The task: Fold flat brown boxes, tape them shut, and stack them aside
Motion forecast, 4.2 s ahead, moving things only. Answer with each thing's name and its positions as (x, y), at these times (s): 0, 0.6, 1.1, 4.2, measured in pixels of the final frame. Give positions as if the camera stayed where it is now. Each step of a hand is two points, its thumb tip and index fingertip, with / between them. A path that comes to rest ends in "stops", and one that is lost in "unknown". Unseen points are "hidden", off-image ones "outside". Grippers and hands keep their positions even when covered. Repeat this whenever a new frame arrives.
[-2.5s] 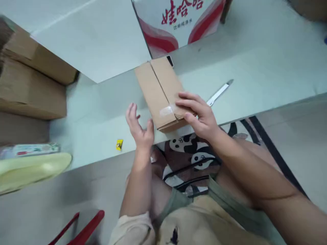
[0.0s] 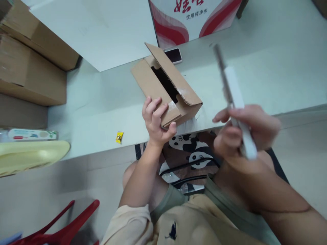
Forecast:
brown cardboard box: (166, 88) (152, 87) (149, 84) (158, 92)
white utility knife: (237, 105) (204, 96) stops
left hand: (176, 125)/(167, 106) (130, 119)/(122, 113) (128, 111)/(117, 103) unknown
right hand: (208, 127)/(197, 114) (196, 107)/(195, 101) (189, 114)/(185, 109) (219, 82)/(204, 85)

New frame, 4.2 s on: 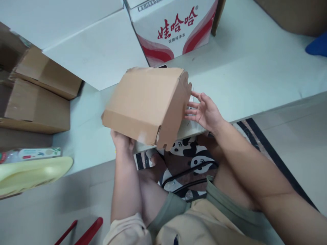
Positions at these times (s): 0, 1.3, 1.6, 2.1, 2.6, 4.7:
brown cardboard box: (148, 105) outside outside (215, 17) stops
brown cardboard box: (38, 107) (38, 107) (38, 107) (38, 107) (38, 107) (181, 112)
right hand: (198, 92)/(189, 94) (306, 49)/(307, 56) (251, 13)/(259, 0) (226, 57)/(228, 47) (149, 93)/(146, 86) unknown

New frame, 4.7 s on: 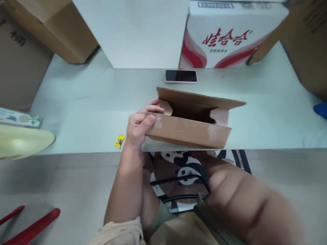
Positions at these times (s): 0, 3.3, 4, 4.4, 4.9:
brown cardboard box: (192, 121) (177, 115) (173, 114) (174, 119) (159, 103)
left hand: (156, 116)/(156, 129) (155, 117)/(153, 128) (163, 123)/(157, 101) (161, 124)/(163, 116) (132, 111)/(135, 105)

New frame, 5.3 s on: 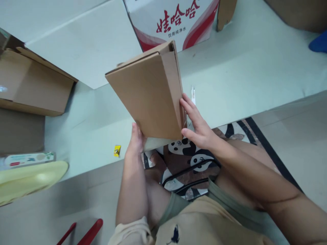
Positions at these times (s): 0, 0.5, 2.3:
brown cardboard box: (149, 92) (161, 95) (155, 109)
white utility knife: (193, 99) (193, 99) (197, 140)
left hand: (131, 120)/(146, 115) (151, 119)/(152, 113) (155, 140)/(161, 121)
right hand: (180, 133)/(177, 100) (189, 126)/(178, 114) (194, 144)/(188, 145)

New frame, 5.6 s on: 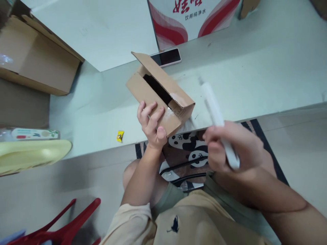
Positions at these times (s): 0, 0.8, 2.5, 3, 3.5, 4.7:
brown cardboard box: (161, 95) (156, 92) (162, 106) (190, 143) (161, 95) outside
white utility knife: (219, 122) (209, 92) stops
left hand: (160, 128)/(165, 110) (125, 116)/(135, 112) unknown
right hand: (209, 133)/(201, 121) (189, 117)/(186, 106) (222, 91)/(211, 104) (199, 106)/(196, 107) (235, 74)/(206, 94) outside

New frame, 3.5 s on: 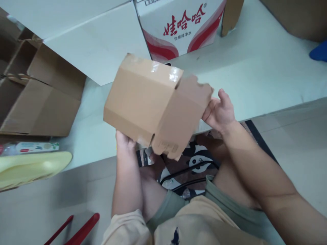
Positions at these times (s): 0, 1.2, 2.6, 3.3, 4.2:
brown cardboard box: (156, 105) outside (246, 15) stops
brown cardboard box: (41, 105) (41, 105) (41, 105) (86, 99) (152, 127)
left hand: (125, 115)/(130, 117) (130, 106)/(135, 109) (82, 139)/(80, 142) (53, 166)/(66, 164) (92, 123)/(101, 106)
right hand: (218, 85)/(197, 102) (304, 0)/(298, 12) (69, 126)/(58, 122) (67, 98)/(71, 99) (160, 137)/(153, 114)

